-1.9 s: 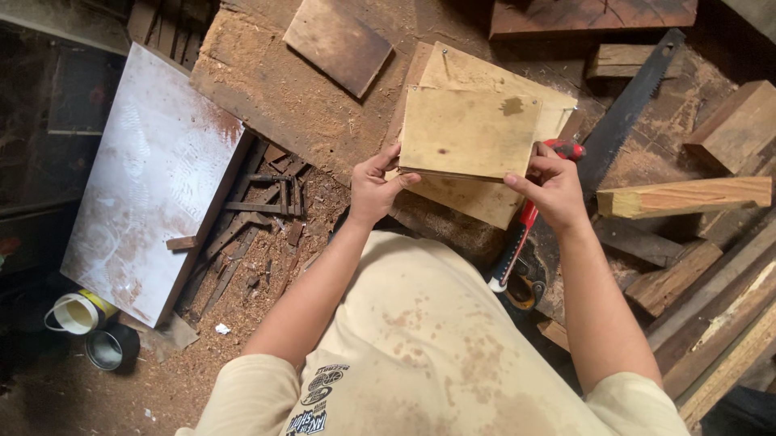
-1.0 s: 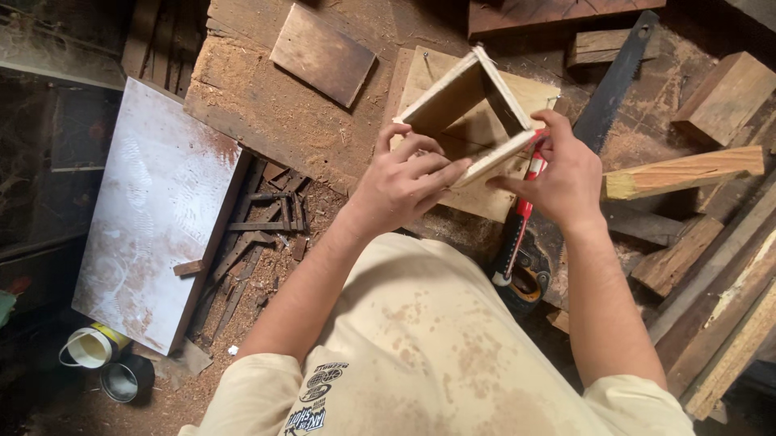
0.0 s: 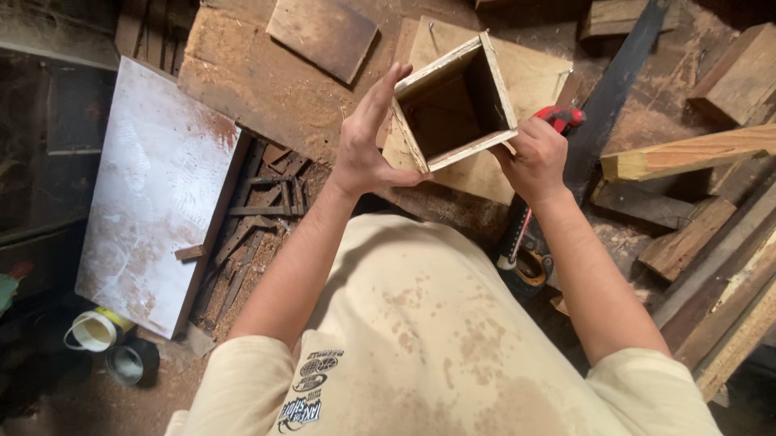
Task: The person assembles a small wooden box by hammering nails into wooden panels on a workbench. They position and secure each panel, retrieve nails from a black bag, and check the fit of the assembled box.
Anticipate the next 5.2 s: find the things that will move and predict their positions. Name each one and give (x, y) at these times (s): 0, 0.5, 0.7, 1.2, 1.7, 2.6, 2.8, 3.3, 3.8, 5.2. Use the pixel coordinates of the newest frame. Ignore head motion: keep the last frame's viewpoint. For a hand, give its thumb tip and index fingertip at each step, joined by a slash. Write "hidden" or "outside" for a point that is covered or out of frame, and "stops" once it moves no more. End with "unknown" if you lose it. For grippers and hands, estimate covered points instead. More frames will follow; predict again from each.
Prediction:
small wooden box: (455, 105) (466, 111) (448, 124) (443, 128) (438, 128) (438, 132) (442, 134) (436, 132) (439, 134) (440, 125)
small metal nail: hidden hidden hidden hidden hidden (543, 88) (526, 67) (500, 100) (498, 76) (486, 113)
left hand: (440, 176)/(398, 70) (471, 132)/(426, 3) (473, 122)/(442, 18) (462, 141)/(446, 48) (460, 140)/(476, 91) (482, 110)/(472, 100) (482, 108)/(474, 102) (473, 102)/(475, 95) (480, 107)/(486, 72) (480, 96)/(489, 64)
right hand: (485, 141)/(498, 134) (501, 131)/(504, 109) (493, 131)/(490, 119) (468, 162)/(489, 105) (466, 164)/(488, 104) (551, 85)/(558, 50) (531, 64)/(547, 23) (512, 98)/(525, 62) (506, 70)/(521, 40) (493, 118)/(514, 62)

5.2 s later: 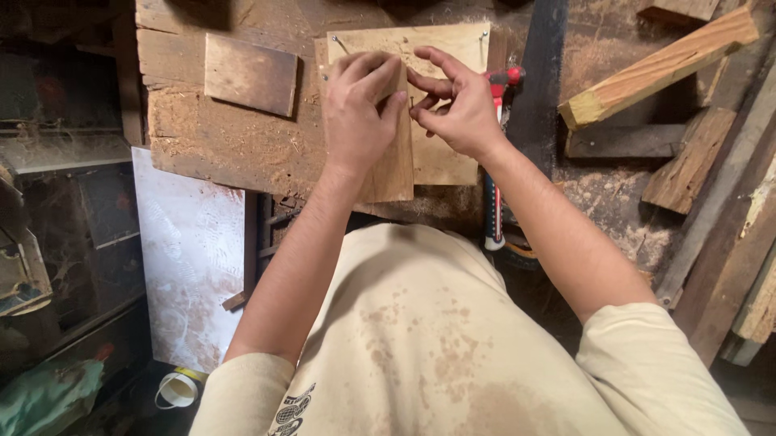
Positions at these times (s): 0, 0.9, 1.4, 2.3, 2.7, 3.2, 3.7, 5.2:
red claw hammer: (495, 151) (495, 151) (495, 151) (494, 115) (447, 132) (451, 139) (465, 126) (448, 146)
small metal nail: (412, 105) (403, 64) (399, 61) (401, 66) (404, 70) (404, 69) (406, 69) hidden
left hand: (400, 92)/(393, 61) (402, 77)/(394, 54) (395, 68)/(390, 62) (401, 73)/(395, 66) (398, 79)/(400, 68) (407, 77)/(404, 72) (406, 84)/(404, 78) (414, 198)/(390, 71)
right hand: (420, 109)/(420, 48) (409, 65)/(436, 38) (439, 59)/(458, 45) (485, 141)/(519, 81) (453, 165)/(453, 103) (460, 176)/(460, 111) (461, 163)/(472, 100) (448, 172)/(455, 115)

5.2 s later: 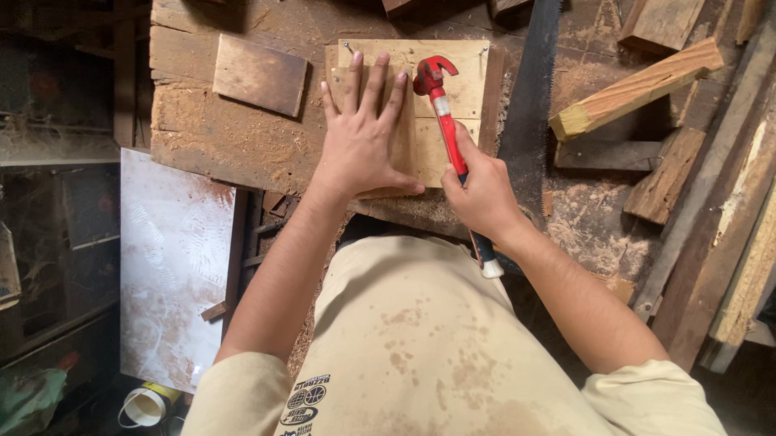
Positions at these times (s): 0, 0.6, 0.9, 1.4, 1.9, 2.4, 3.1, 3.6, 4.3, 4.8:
small wooden box: (376, 131) (371, 135) (371, 137) (366, 138) (365, 139) (364, 138) (367, 134) (363, 131) (350, 119) (349, 126)
red claw hammer: (452, 145) (461, 130) (458, 132) (453, 136) (480, 125) (465, 128) (491, 118) (488, 109) (470, 117) (465, 124)
left hand: (416, 196)/(399, 71) (415, 198)/(395, 75) (413, 197)/(392, 75) (412, 198)/(389, 75) (409, 197)/(385, 76) (410, 199)/(381, 74) (412, 193)/(387, 73) (428, 170)/(365, 89) (319, 164)/(293, 83) (331, 145)/(306, 80)
right hand: (451, 171)/(460, 117) (457, 167)/(466, 103) (444, 175)/(456, 105) (443, 176)/(450, 121) (444, 163)/(462, 108) (447, 170)/(456, 116) (460, 141)/(472, 89) (478, 131)/(498, 84) (439, 99)/(448, 66) (350, 145)/(405, 75)

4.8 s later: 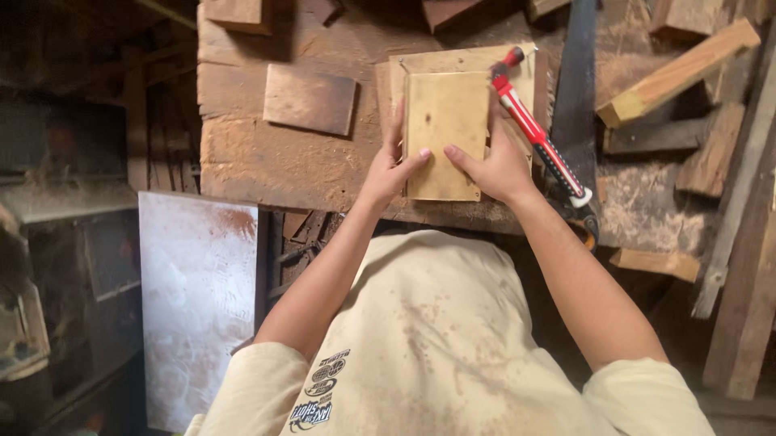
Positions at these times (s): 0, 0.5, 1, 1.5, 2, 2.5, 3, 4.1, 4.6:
small wooden box: (446, 134) (430, 144) (426, 146) (432, 117) (430, 115) (463, 138) stops
black plastic bag: hidden hidden hidden hidden hidden hidden outside outside (770, 232)
left hand: (429, 154)/(401, 99) (409, 142)/(387, 104) (410, 166)/(375, 117) (363, 125)/(349, 84) (397, 137)/(383, 102) (652, 286)/(672, 277) outside outside (767, 188)/outside
right hand: (449, 151)/(497, 85) (435, 151)/(477, 100) (430, 148)/(461, 99) (440, 138)/(491, 83) (462, 161)/(491, 128) (706, 261)/(709, 247) outside outside (755, 245)/(775, 221)

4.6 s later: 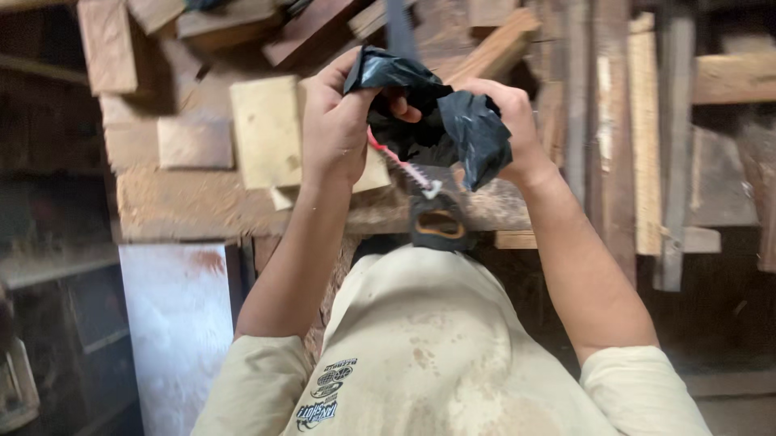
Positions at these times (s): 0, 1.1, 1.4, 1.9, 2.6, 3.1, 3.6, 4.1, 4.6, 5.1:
black plastic bag: (430, 111) (293, 126) (317, 137) (339, 137) (346, 135) (340, 130) (353, 139) (348, 137) (328, 135) (332, 141)
left hand: (382, 70)/(392, 69) (292, 145)/(270, 102) (299, 157)/(273, 110) (301, 166)/(277, 109) (304, 174)/(288, 115) (303, 170)/(282, 111) (312, 175)/(302, 120) (310, 172)/(300, 119) (316, 171)/(297, 115) (312, 162)/(313, 118)
right hand: (445, 130)/(454, 103) (305, 171)/(297, 165) (338, 157)/(343, 161) (358, 163)/(364, 164) (362, 136)/(359, 144) (363, 145)/(354, 148) (368, 148)/(358, 145) (358, 142)/(352, 134) (345, 125)/(337, 123) (343, 128)/(339, 124)

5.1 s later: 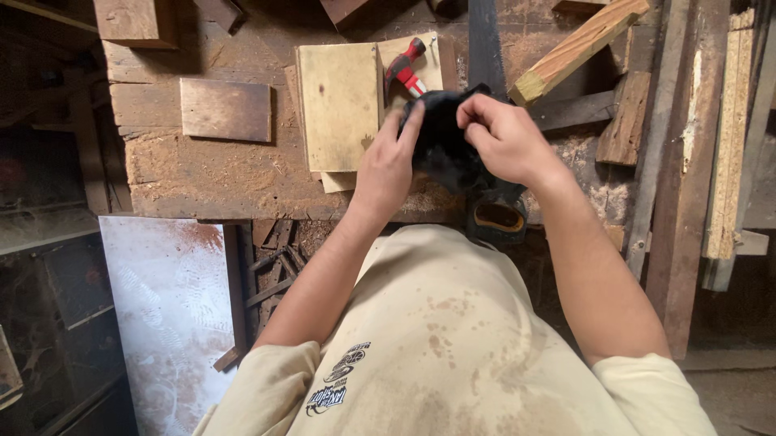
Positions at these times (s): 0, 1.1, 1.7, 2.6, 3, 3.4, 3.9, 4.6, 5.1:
small wooden box: (339, 107) (339, 107) (339, 107) (339, 107) (339, 107) (339, 107) (401, 95) (400, 102) (393, 105)
red claw hammer: (415, 86) (415, 86) (415, 86) (415, 86) (486, 93) (478, 112) (484, 113) (476, 114) (474, 116)
black plastic bag: (449, 136) outside (239, 14) (294, 52) stops
small metal nail: hidden hidden hidden (388, 79) (426, 149) (406, 139) (341, 116) (335, 142) (394, 135)
left hand: (407, 152)/(426, 105) outside (229, 66)/(205, 43) (392, 97)/(385, 76) (416, 150)/(417, 147) (411, 148)/(406, 142) (351, 121)/(352, 113) (350, 142)/(351, 143) (404, 137)/(404, 132)
right hand: (467, 124)/(461, 118) (367, 9)/outside (257, 26)/(218, 22) (396, 81)/(381, 57) (478, 114)/(496, 79) (474, 122)/(482, 104) (452, 126)/(472, 113) (447, 140)/(465, 117) (450, 133)/(460, 114)

